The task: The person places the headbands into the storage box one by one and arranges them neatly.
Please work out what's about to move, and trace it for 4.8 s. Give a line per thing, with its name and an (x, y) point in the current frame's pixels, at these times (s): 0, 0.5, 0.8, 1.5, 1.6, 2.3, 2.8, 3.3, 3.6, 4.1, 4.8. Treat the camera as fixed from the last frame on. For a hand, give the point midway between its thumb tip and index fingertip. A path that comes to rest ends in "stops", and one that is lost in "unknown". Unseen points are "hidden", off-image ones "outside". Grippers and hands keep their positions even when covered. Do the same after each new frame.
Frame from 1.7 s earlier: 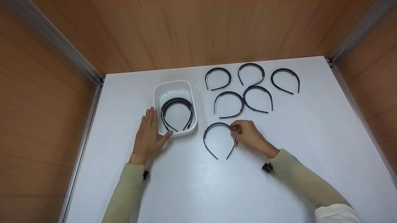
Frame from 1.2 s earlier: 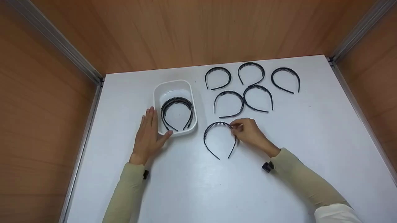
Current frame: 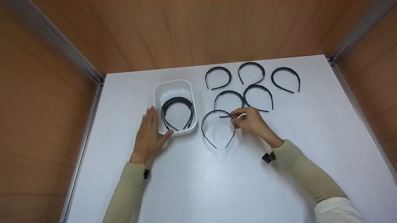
black toothed headband: (217, 111) (213, 106) (209, 102) (205, 99) (205, 98) (197, 94) (195, 92) (191, 90) (184, 88) (179, 88) (175, 91)
right hand: (228, 119) (224, 113) (220, 109) (215, 104) (214, 103) (208, 99) (204, 97) (200, 95) (194, 93) (189, 92) (185, 94)

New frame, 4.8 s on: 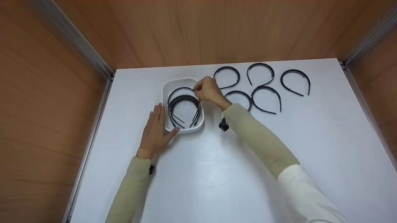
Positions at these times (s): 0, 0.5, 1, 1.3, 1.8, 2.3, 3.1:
black toothed headband: (184, 89) (183, 93) (184, 95) stops
right hand: (193, 92) (189, 96) (190, 100) (189, 100) (188, 100) (189, 100) (194, 91)

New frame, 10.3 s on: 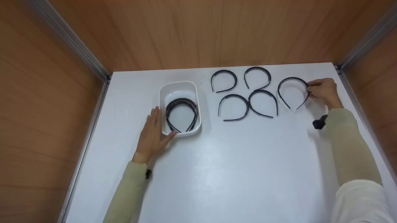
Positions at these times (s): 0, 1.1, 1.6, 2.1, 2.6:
black toothed headband: (293, 79) (275, 78) (258, 82) (244, 88) (233, 88)
right hand: (305, 87) (286, 87) (269, 90) (255, 95) (244, 95)

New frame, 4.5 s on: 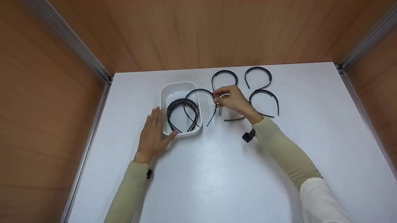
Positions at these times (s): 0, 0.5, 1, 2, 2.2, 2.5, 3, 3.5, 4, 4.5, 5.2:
black toothed headband: (200, 90) (192, 90) (186, 91) (181, 98) stops
right hand: (210, 97) (202, 97) (196, 98) (190, 102) (189, 103) (189, 105) (188, 105) (189, 107) (187, 105) (188, 102) (205, 94)

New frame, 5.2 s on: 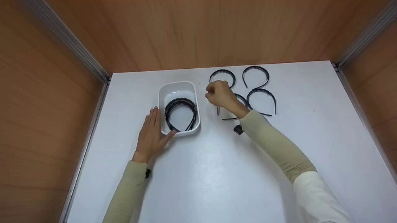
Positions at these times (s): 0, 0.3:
right hand: (203, 93) (213, 88)

